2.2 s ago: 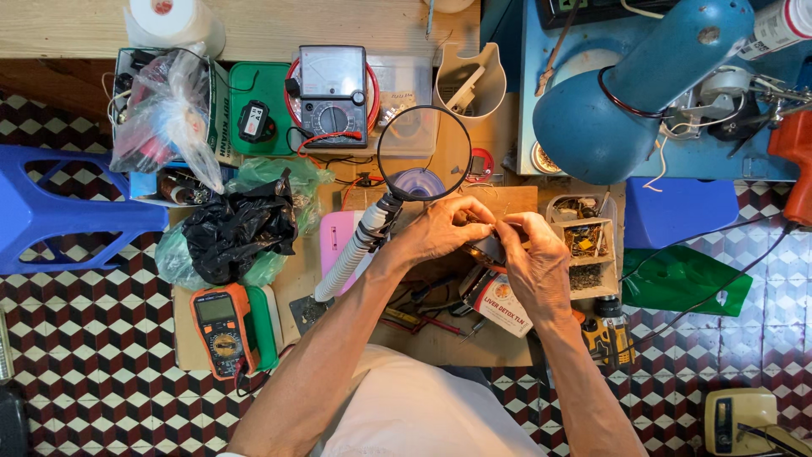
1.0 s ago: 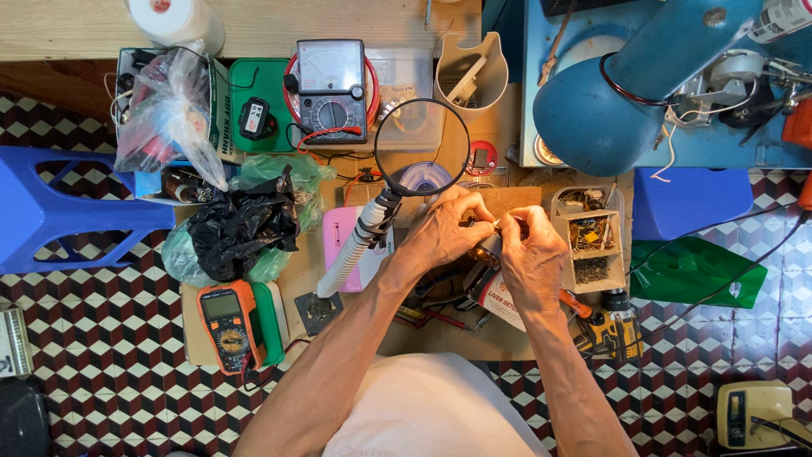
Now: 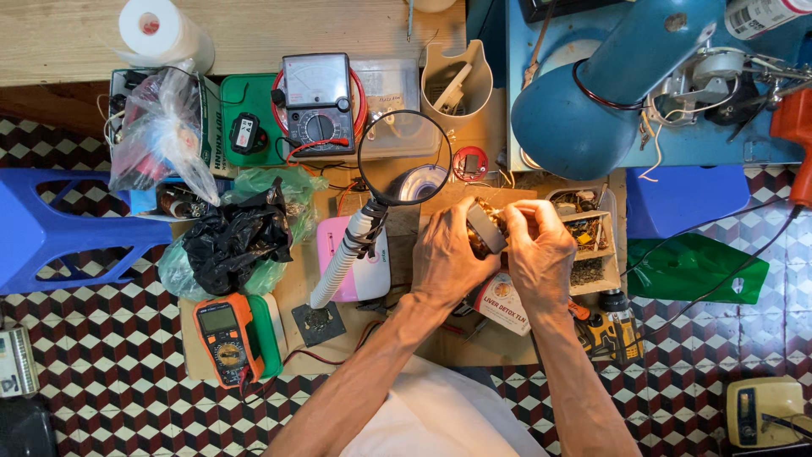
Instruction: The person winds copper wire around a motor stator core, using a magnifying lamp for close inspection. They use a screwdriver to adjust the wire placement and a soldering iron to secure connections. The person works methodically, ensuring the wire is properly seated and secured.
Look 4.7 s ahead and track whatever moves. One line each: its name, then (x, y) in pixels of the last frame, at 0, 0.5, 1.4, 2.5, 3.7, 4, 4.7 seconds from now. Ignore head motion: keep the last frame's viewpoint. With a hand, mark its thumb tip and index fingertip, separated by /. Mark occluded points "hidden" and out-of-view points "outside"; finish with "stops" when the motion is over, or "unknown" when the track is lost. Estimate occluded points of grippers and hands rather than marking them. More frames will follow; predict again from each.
left hand: (493, 252)/(470, 199) (492, 214)/(489, 188) (483, 205)/(484, 193) (485, 201)/(488, 194) (494, 205)/(491, 200) stops

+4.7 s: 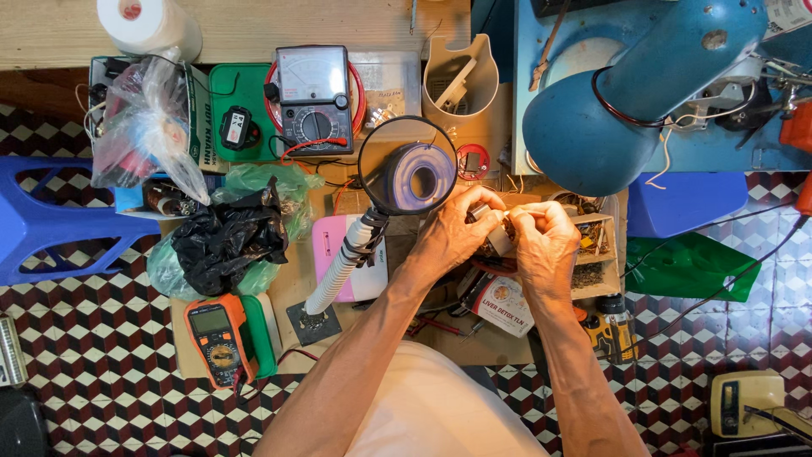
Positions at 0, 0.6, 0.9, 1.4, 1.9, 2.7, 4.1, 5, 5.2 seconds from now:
copper-wound motor stator: (497, 234) (497, 234) (497, 233) (496, 234) (496, 232) (493, 227) (527, 250) (506, 227) (506, 229)
left hand: (499, 214)/(496, 207) (498, 213)/(496, 207) (497, 213)/(496, 207) (499, 215)/(495, 207) (495, 214)/(493, 202) (514, 248)/(478, 197) (552, 291)/(500, 233) (497, 257)/(477, 205) (479, 261)/(461, 221)
right hand: (518, 210)/(518, 211) (519, 211)/(519, 211) (520, 211)/(518, 210) (518, 211)/(519, 209) (516, 208)/(515, 206) (560, 367)/(562, 357) (518, 280)/(531, 226) (485, 253)/(538, 204) (512, 269)/(560, 221)

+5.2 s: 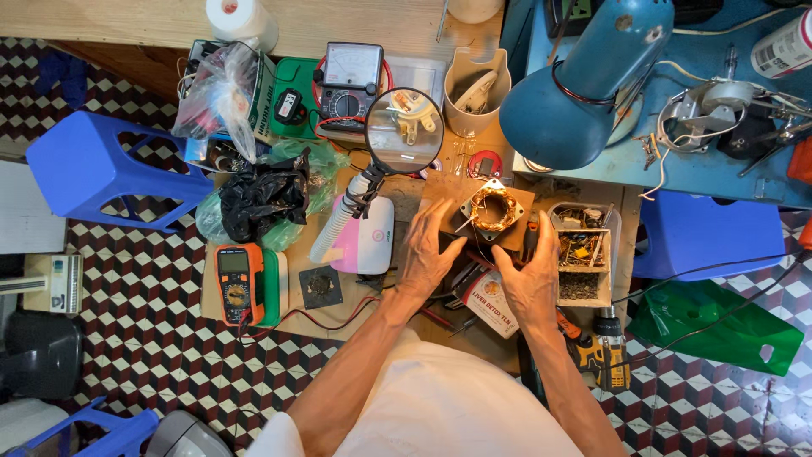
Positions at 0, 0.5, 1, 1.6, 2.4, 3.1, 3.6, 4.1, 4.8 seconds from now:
left hand: (464, 237)/(451, 195) (471, 228)/(464, 185) (468, 226)/(480, 189) (463, 224)/(472, 191) stops
right hand: (494, 249)/(543, 211) (511, 291)/(527, 271) (491, 247)/(538, 194) (483, 244)/(521, 189) stops

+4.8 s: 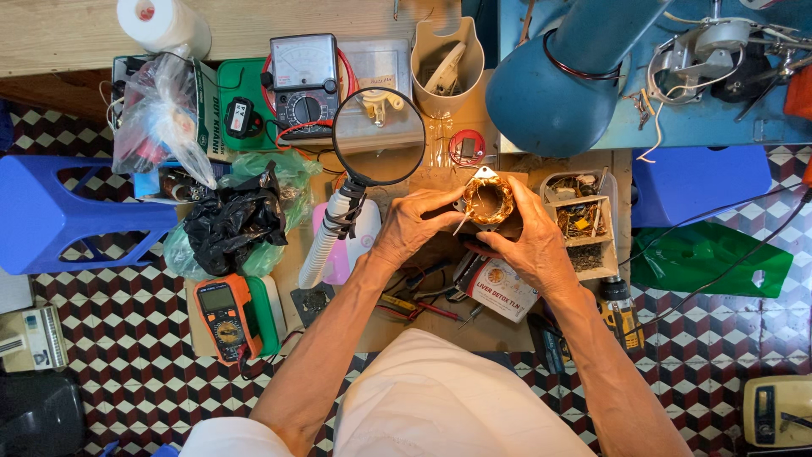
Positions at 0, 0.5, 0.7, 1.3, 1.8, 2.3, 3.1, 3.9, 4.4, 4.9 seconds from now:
left hand: (460, 222)/(462, 189) (463, 221)/(461, 189) (463, 220)/(462, 188) (463, 222)/(462, 188) (466, 222)/(462, 190) (466, 220)/(462, 190) (470, 220)/(465, 187) (474, 255)/(478, 249) (501, 246)/(502, 229) (500, 240)/(502, 228)
right hand: (481, 237)/(511, 175) (481, 238)/(511, 175) (481, 238)/(509, 175) (480, 237)/(510, 175) (482, 238)/(509, 176) (480, 238)/(507, 176) (479, 238)/(507, 176) (494, 247)/(500, 231) (511, 240)/(508, 240) (599, 262)/(586, 266)

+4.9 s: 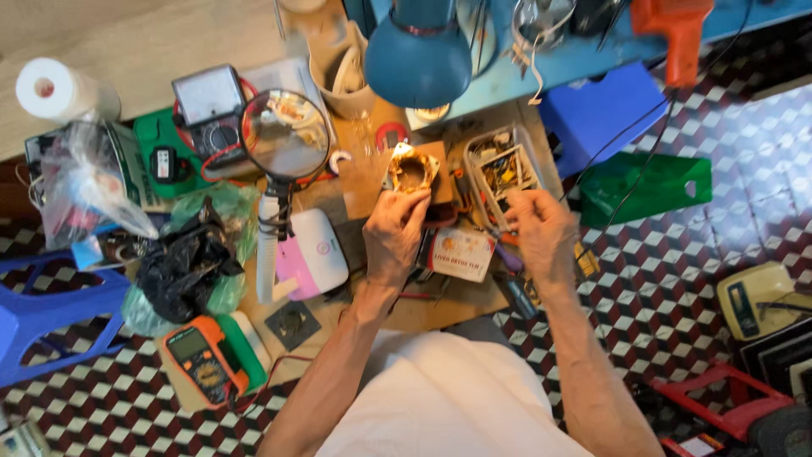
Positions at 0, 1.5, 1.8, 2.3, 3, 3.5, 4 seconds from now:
white Liver Detox box: (459, 254) (455, 254) (456, 252) (454, 267) (346, 331) (291, 329) (291, 326)
green-handled utility knife: hidden hidden hidden hidden hidden (461, 286) (479, 232)
left hand: (426, 201)/(424, 189) (404, 272)/(404, 266) (409, 278)/(401, 264) (446, 268)/(414, 252) (325, 347)/(319, 345) (267, 345)/(250, 342) (385, 241)/(384, 232)
right hand: (516, 195)/(510, 204) (462, 283)/(469, 252) (508, 245)/(509, 233) (477, 276)/(488, 239) (414, 249)/(442, 259) (452, 266)/(462, 256) (459, 227)/(455, 223)

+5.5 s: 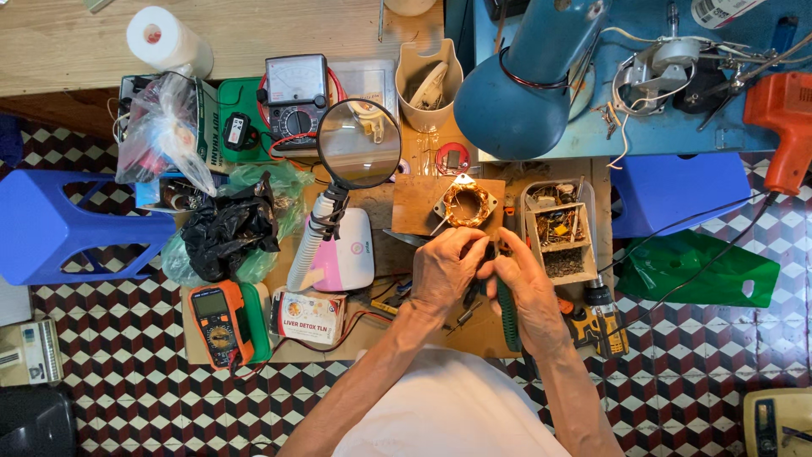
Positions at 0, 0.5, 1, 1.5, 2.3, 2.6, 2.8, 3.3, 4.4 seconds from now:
right hand: (503, 262)/(499, 233) (501, 257)/(489, 232) stops

